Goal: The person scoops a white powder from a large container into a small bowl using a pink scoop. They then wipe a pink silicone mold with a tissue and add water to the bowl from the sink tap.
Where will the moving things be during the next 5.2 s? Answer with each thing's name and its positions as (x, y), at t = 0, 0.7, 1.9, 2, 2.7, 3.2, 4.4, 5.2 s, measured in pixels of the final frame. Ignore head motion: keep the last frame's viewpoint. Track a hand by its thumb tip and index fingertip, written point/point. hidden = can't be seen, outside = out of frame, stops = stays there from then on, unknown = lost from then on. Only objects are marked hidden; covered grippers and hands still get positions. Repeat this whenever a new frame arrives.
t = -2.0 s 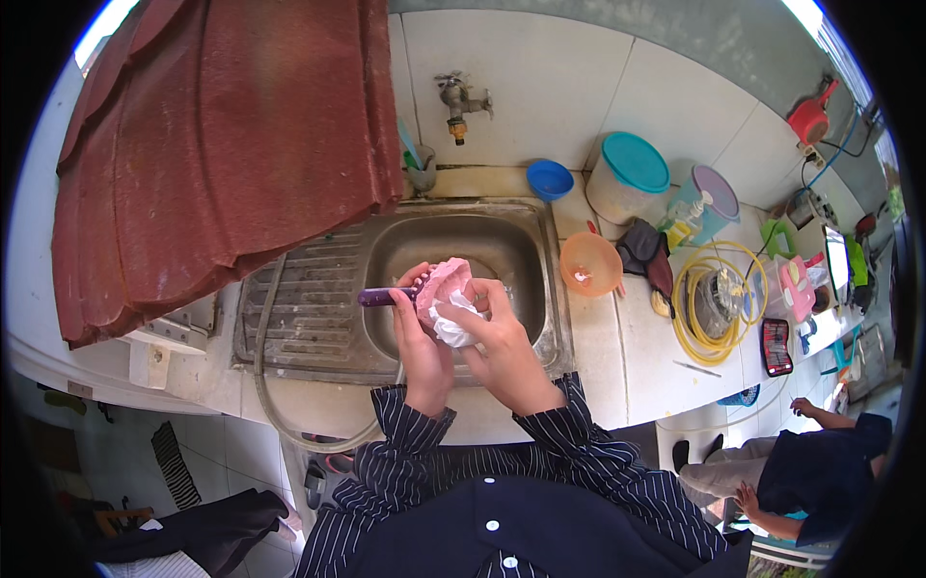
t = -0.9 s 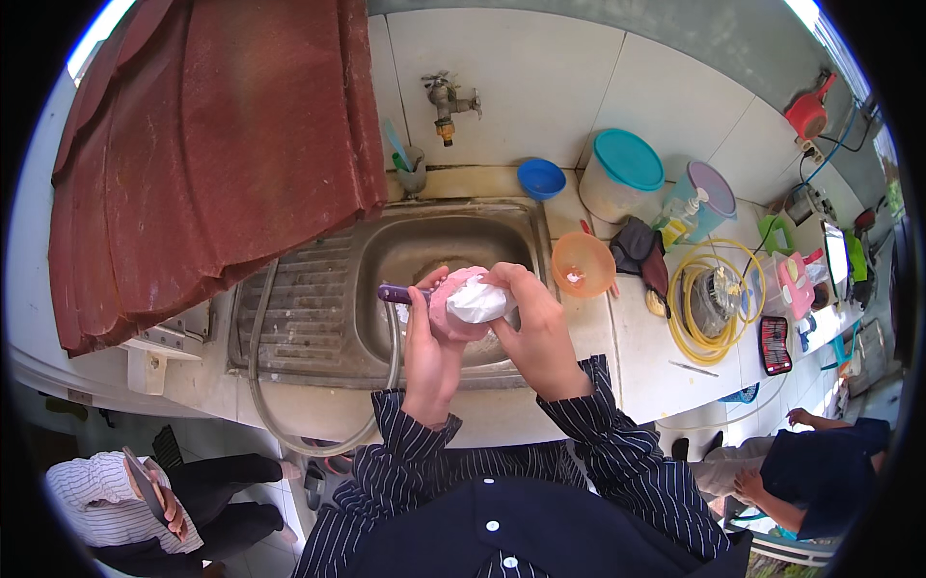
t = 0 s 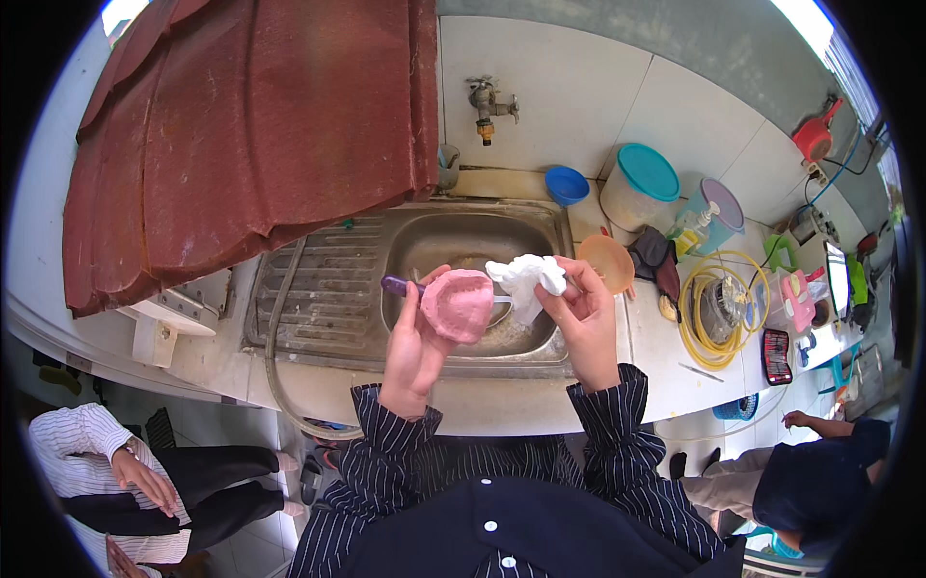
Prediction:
pink dental mold with purple handle: (457, 305) (469, 334) (514, 327) (529, 322) (536, 319) (252, 427) hidden hidden
crumpled white tissue: (527, 280) (486, 322) (562, 362) (536, 364) (562, 329) (678, 369) (657, 322) (657, 322)
left hand: (408, 281)/(448, 268) (427, 310)/(465, 292) (470, 335)/(493, 305) (483, 327)/(512, 299) (501, 311)/(526, 290) (237, 448)/(238, 418) (240, 495)/(231, 470) (619, 191)/(600, 201)
right hand: (532, 295)/(537, 276) (509, 337)/(503, 316) (582, 377)/(588, 352) (554, 382)/(549, 363) (580, 350)/(576, 320) (691, 350)/(678, 356) (637, 189)/(643, 183) (644, 181)/(648, 179)

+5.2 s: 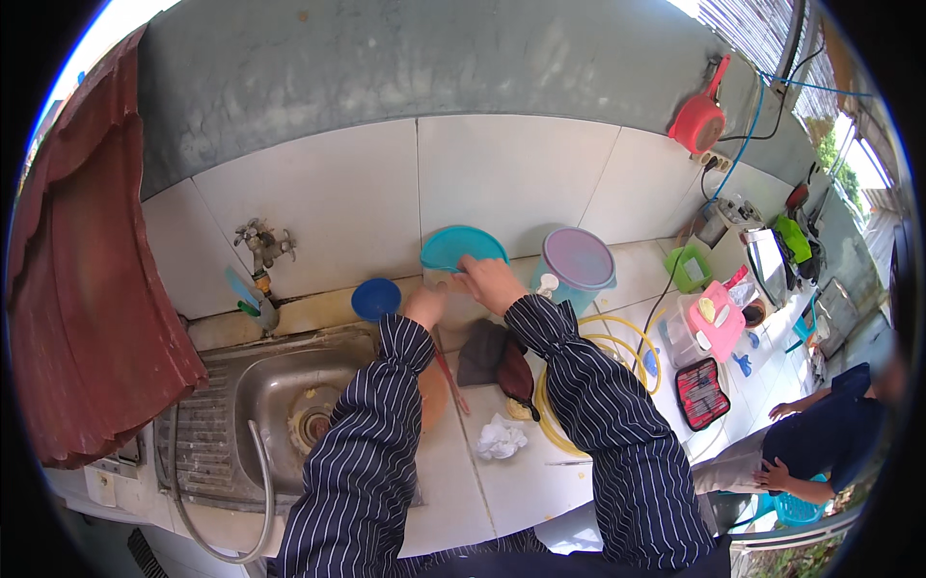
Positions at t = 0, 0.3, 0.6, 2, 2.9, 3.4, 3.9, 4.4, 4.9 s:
round teal lid: (463, 247) (514, 211) (578, 237) (554, 255) stops
large translucent powder container: (460, 293) (461, 277) (467, 277) (328, 527) (330, 530) (330, 526) (337, 521) stops
pink scoop: hidden (470, 280) (470, 280) (470, 280) (362, 511) (358, 518) (373, 508) (392, 504) (440, 463)
small orange bowl: (433, 393) (433, 393) (433, 393) (457, 448) (424, 474) stops
left hand: (447, 284)/(433, 298) (437, 287)/(437, 302) (432, 281)/(437, 278) (293, 551)/(279, 513) (325, 553)/(290, 513) (310, 540)/(291, 508) stops
right hand: (460, 272)/(469, 266) (546, 193)/(550, 193) (608, 230)/(607, 238) (486, 449)/(488, 441) (368, 542)/(372, 535) (360, 528)/(365, 522) (388, 521)/(394, 523) (411, 523)/(413, 527) (459, 496)/(457, 506)

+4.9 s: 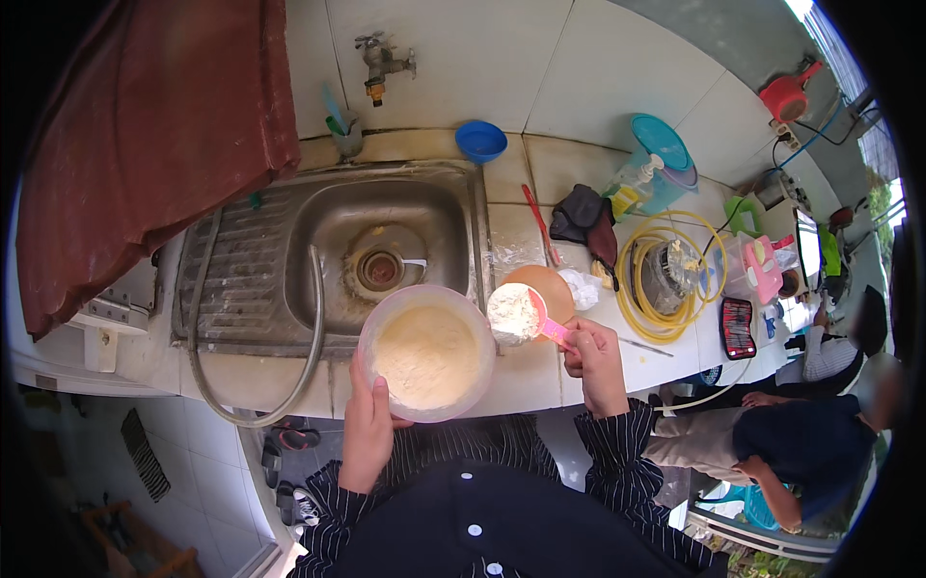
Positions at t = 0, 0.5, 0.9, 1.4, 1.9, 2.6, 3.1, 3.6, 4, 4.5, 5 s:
pink scoop: (521, 314) (552, 294) (550, 293) (558, 298) (435, 343) (427, 369) (553, 290) (565, 297) (598, 295) (430, 367) (430, 367)
right hand: (565, 334)/(561, 346) (568, 325)/(570, 321) (568, 340)/(564, 316) (573, 338)/(573, 319) (465, 370)/(461, 359) (472, 366)/(472, 363) (585, 322)/(579, 322) (573, 337)/(578, 317) (593, 340)/(599, 323) (509, 367)/(502, 339) (623, 322)/(622, 307)

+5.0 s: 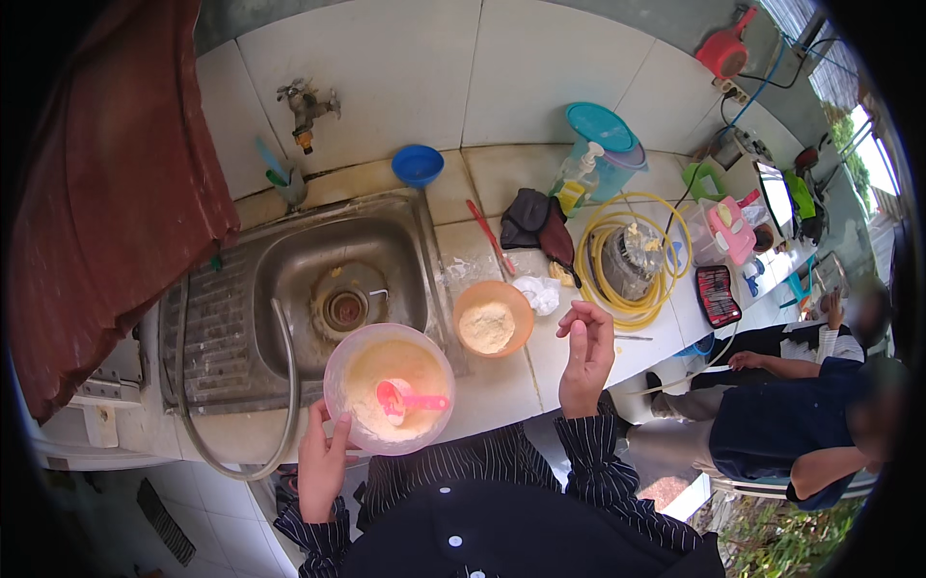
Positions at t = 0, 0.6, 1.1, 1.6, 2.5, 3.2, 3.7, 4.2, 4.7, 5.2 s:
large translucent powder container: (389, 389) (385, 389) (377, 392) (373, 391) (378, 391) (389, 386) (388, 386) (387, 385) (354, 355) (485, 127)
left hand: (345, 417)/(330, 397) (357, 433)/(360, 421) (349, 433)/(351, 423) (334, 430)/(333, 417) (350, 422)/(366, 436) (329, 407)/(332, 402) (317, 402)/(319, 393) (328, 401)/(332, 388) (293, 352)/(306, 358) (439, 115)/(436, 125)
right hand: (579, 323)/(576, 307) (594, 305)/(599, 284) (594, 295)/(603, 269) (644, 270)/(658, 244) (536, 329)/(541, 293) (512, 331)/(511, 327) (516, 334)/(512, 320) (526, 333)/(524, 319) (585, 353)/(577, 345) (662, 173)/(653, 172)

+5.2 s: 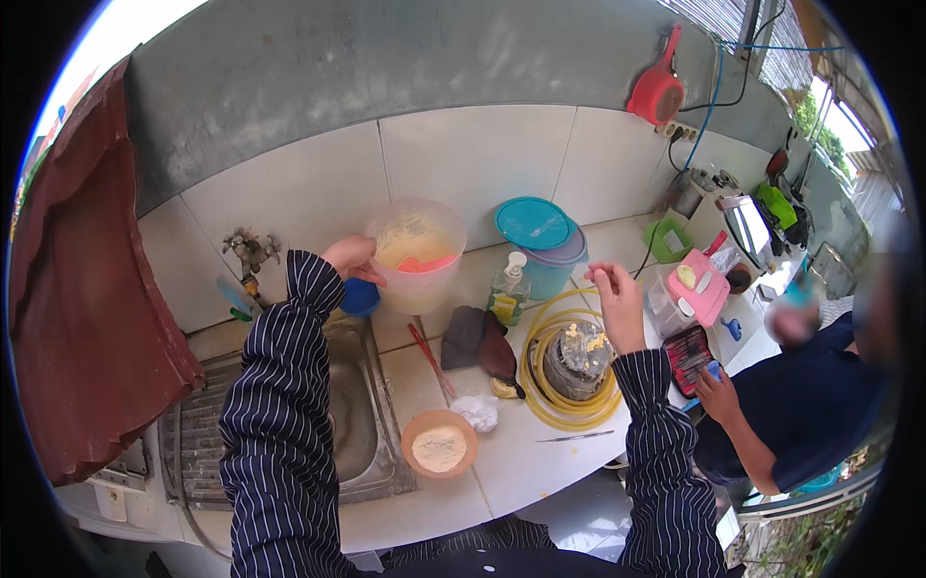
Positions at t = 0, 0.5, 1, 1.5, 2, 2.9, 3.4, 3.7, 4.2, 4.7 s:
pink dental mold with purple handle: hidden (639, 395) (639, 395) (639, 395) (643, 386) (598, 439) (376, 444) (311, 445) (347, 429) (356, 411)
crumpled white tissue: (476, 412) (476, 412) (476, 412) (476, 412) (476, 412) (476, 412) (476, 412) (476, 412) (448, 384) (327, 444)
round teal lid: (532, 223) (558, 224) (433, 242) stops
large translucent powder container: (415, 256) (453, 265) (441, 285) stops
left hand: (372, 250)/(375, 256) (422, 264)/(420, 271) (378, 289)/(380, 299) (303, 380)/(301, 401) (307, 406)/(302, 417) (368, 439)/(372, 438) (386, 487)/(395, 476) (325, 474)/(338, 467) (338, 458)/(352, 452) (351, 458)/(352, 434)
right hand: (600, 270)/(593, 269) (593, 220)/(598, 226) (424, 280)/(421, 266) (590, 393)/(590, 387) (646, 416)/(657, 410) (588, 483)/(586, 478) (383, 493)/(386, 478) (425, 459)/(416, 452) (457, 399)/(453, 381) (322, 449)/(316, 423)

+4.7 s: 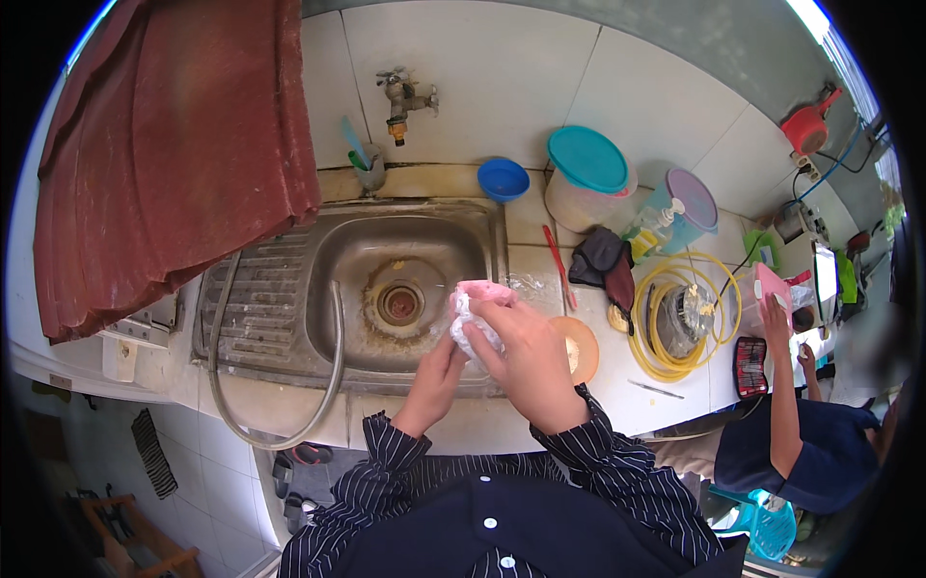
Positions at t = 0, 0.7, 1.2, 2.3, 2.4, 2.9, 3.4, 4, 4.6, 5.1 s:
pink dental mold with purple handle: (483, 298) (456, 296) (449, 309) (460, 292) (463, 293) (435, 297) (408, 270) (459, 365) (445, 356) (463, 366)
crumpled white tissue: (472, 328) (583, 292) (482, 332) (541, 289) (493, 299) (644, 280) (601, 310) (625, 306) (473, 365) (483, 382)
left hand: (462, 350)/(465, 323) (449, 333)/(457, 327) (456, 348)/(451, 316) (453, 330)/(465, 322) (457, 330)/(469, 320) (415, 329)/(417, 304) (379, 300)/(381, 289) (405, 398)/(432, 373) (419, 389)/(426, 396) (437, 398)/(440, 400)
right hand: (470, 332)/(471, 300) (580, 305)/(572, 281) (476, 354)/(478, 308) (558, 313)/(551, 292) (517, 328)/(514, 302) (659, 307)/(656, 282) (612, 338)/(608, 313) (638, 330)/(642, 296) (490, 394)/(461, 354) (496, 404)/(481, 367)

